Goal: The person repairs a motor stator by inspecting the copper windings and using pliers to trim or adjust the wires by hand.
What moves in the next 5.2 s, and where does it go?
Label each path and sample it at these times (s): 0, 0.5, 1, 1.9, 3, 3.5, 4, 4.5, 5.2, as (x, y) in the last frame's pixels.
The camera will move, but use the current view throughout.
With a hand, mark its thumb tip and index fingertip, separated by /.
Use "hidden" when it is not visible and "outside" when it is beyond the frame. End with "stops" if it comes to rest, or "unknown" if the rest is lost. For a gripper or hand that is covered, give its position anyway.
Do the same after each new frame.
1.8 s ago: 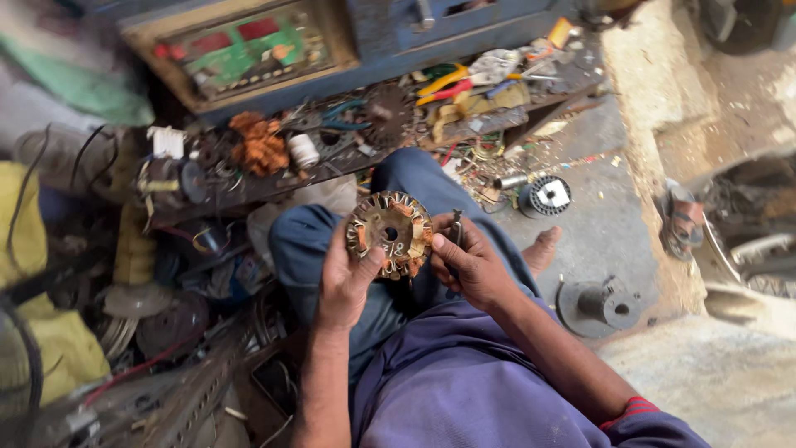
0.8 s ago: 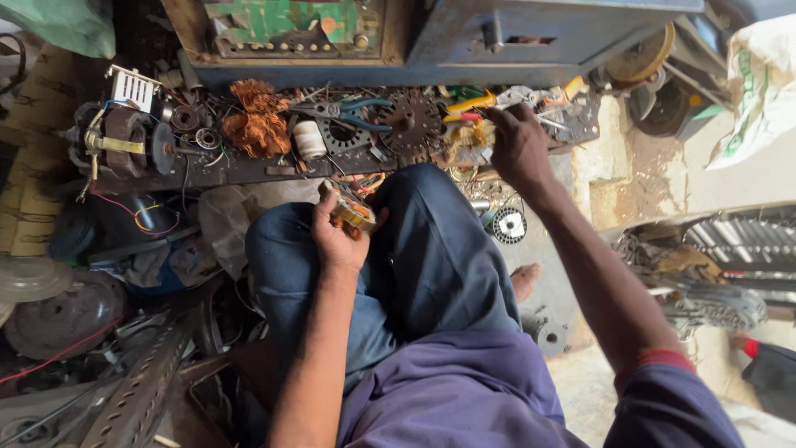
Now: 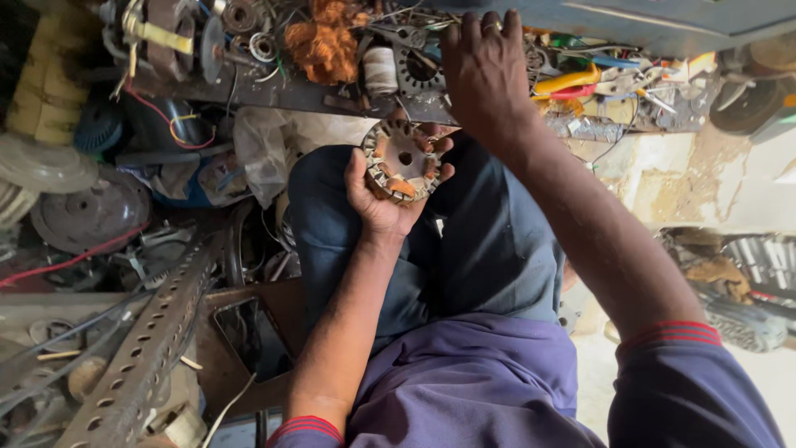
round motor stator with copper windings: (402, 161) (407, 167) (380, 205) outside outside (476, 375) (408, 316) (253, 295) (231, 305)
blue-handled needle-nose pliers: (420, 40) (419, 20) (456, 291) (468, 414) (474, 409) (510, 404) (435, 221) (363, 44) hidden
left hand: (351, 152)/(402, 110) (359, 158)/(411, 117) (334, 218)/(370, 144) outside/(324, 369) outside/(459, 372) (445, 416)/(461, 300) (447, 278)/(389, 306) (266, 283)/(182, 246) (218, 301)/(180, 262)
right hand: (458, 65)/(456, 31) (459, 38)/(456, 35) (482, 358)/(458, 343) outside (515, 398)/(501, 430) (540, 396)/(522, 438) (414, 206)/(417, 203) (396, 57)/(401, 52) (413, 20)/(414, 7)

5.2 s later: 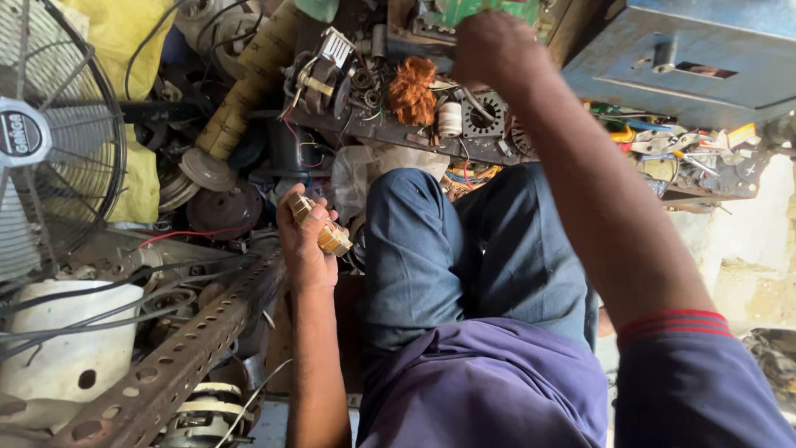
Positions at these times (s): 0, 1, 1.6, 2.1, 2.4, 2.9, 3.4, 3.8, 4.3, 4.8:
round motor stator with copper windings: (320, 225) (468, 264) (508, 268) (477, 255) (466, 261) (481, 277) (484, 284) (486, 288) (517, 301) (508, 299)
blue-handled needle-nose pliers: hidden (559, 350) (601, 375) stops
yellowish insulation paper scrap: hidden hidden (506, 306) (568, 303) hidden hidden hidden hidden hidden hidden
left hand: (316, 212)/(297, 190) (407, 268)/(473, 203) (495, 274)/(504, 211) (452, 248)/(481, 204) (414, 246)/(476, 216) (427, 269)/(494, 224) (459, 296)/(496, 224) (454, 308)/(498, 225) (534, 341)/(556, 253) (447, 306)/(441, 272)
right hand: (478, 69)/(480, 63) (559, 378)/(569, 363) (508, 317)/(521, 290) (578, 307)/(591, 299) (756, 299)/(760, 289) (627, 292)/(644, 275) (578, 223)/(603, 180) (557, 297)/(540, 236) (564, 259)/(487, 246) (575, 262)/(487, 241)

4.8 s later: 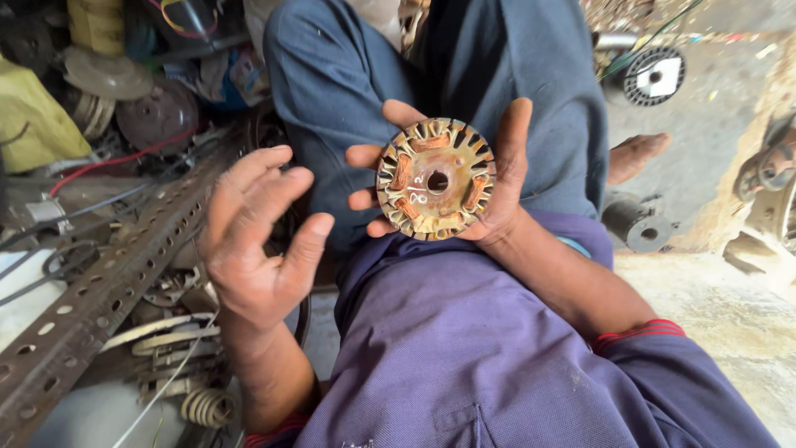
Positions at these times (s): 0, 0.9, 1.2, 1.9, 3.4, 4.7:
round motor stator with copper windings: (437, 179) (439, 166) (440, 181) (428, 184) (420, 202) (416, 202)
left hand: (340, 215)/(308, 175) (310, 150)/(296, 143) outside (422, 186)/(414, 163) (328, 190)/(307, 179) (410, 196)/(394, 180)
right hand: (527, 100)/(388, 106) (533, 96)/(402, 97) (536, 107)/(395, 111) (527, 115)/(399, 138) (515, 141)/(371, 146) (486, 186)/(370, 156)

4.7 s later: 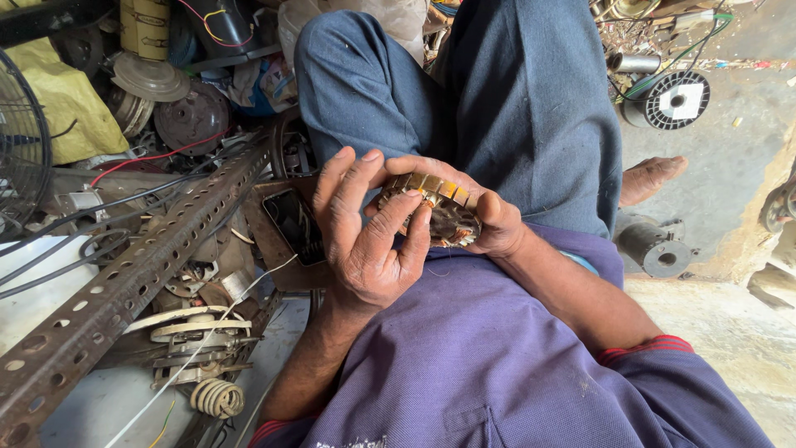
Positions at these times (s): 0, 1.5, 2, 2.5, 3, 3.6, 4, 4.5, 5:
round motor stator with copper windings: (432, 212) (399, 200) (402, 206) (402, 211) (399, 216) (416, 215) (429, 219) (413, 218) (402, 237)
left hand: (426, 206)/(412, 190) (429, 243)/(394, 181) (425, 244)/(397, 184) (423, 245)/(399, 187) (417, 253)/(399, 190) (434, 255)/(421, 186) (443, 255)/(436, 186) unknown
right hand: (499, 200)/(390, 167) (426, 172)/(421, 169) (431, 170)/(423, 168) (431, 168)/(425, 170) (431, 178)/(428, 165) (432, 175)/(426, 159) (445, 177)/(433, 166) (432, 179)/(418, 166) (392, 204)/(382, 188)

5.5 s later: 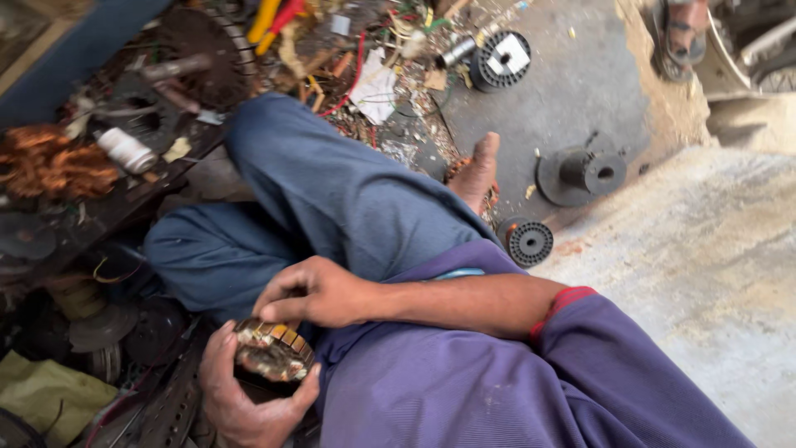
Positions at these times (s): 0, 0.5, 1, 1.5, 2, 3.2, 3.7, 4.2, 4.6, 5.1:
round motor stator with copper windings: (274, 352) (266, 335) (247, 337) (249, 339) (252, 338) (273, 336) (288, 327) (291, 347) (261, 393) (301, 325)
left hand: (315, 364)/(232, 337) (303, 350)/(224, 332) (285, 352)/(219, 343) (274, 354)/(213, 344) (272, 358)/(215, 344) (302, 322)/(258, 320) (308, 336)/(246, 305) (327, 353)/(257, 322) (304, 398)/(216, 358) (305, 393)/(207, 357)
right hand: (271, 319)/(260, 315) (269, 312)/(260, 308) (258, 314)/(249, 307) (263, 313)/(255, 310) (266, 313)/(264, 312) (272, 342)/(271, 326) (429, 176)/(431, 166) (528, 176)/(534, 171) (348, 286)/(344, 243) (314, 249)/(249, 319)

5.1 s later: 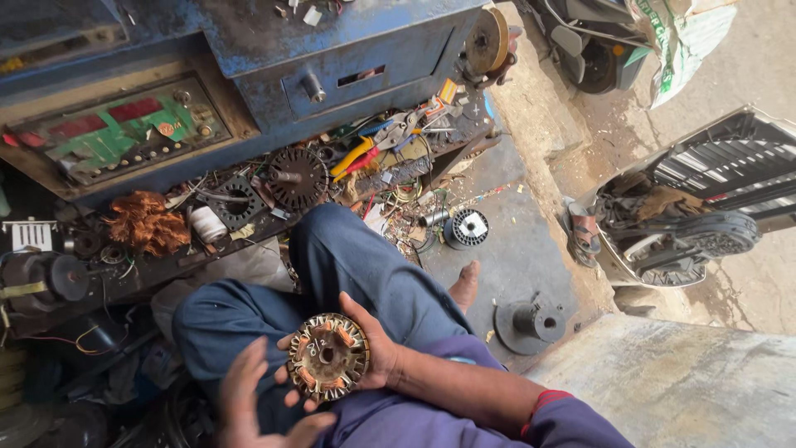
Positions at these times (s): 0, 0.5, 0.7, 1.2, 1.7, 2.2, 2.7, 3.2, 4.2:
round motor stator with copper windings: (328, 356) (321, 372) (323, 356) (322, 359) (330, 357) (327, 358) (327, 374) (330, 367) (328, 358)
left hand: (325, 420)/(256, 365) (325, 414)/(311, 399) (268, 417)/(262, 411) (319, 408)/(294, 396) (314, 411)/(299, 403) (304, 411)/(292, 401) (293, 404)/(273, 388) (288, 407)/(269, 395) (285, 416)/(274, 413)
right hand: (346, 293)/(287, 345) (338, 304)/(277, 368) (345, 287)/(274, 351) (334, 291)/(270, 364) (334, 293)/(276, 363) (336, 294)/(273, 363) (335, 314)/(280, 388) (340, 296)/(279, 370) (340, 288)/(271, 366)

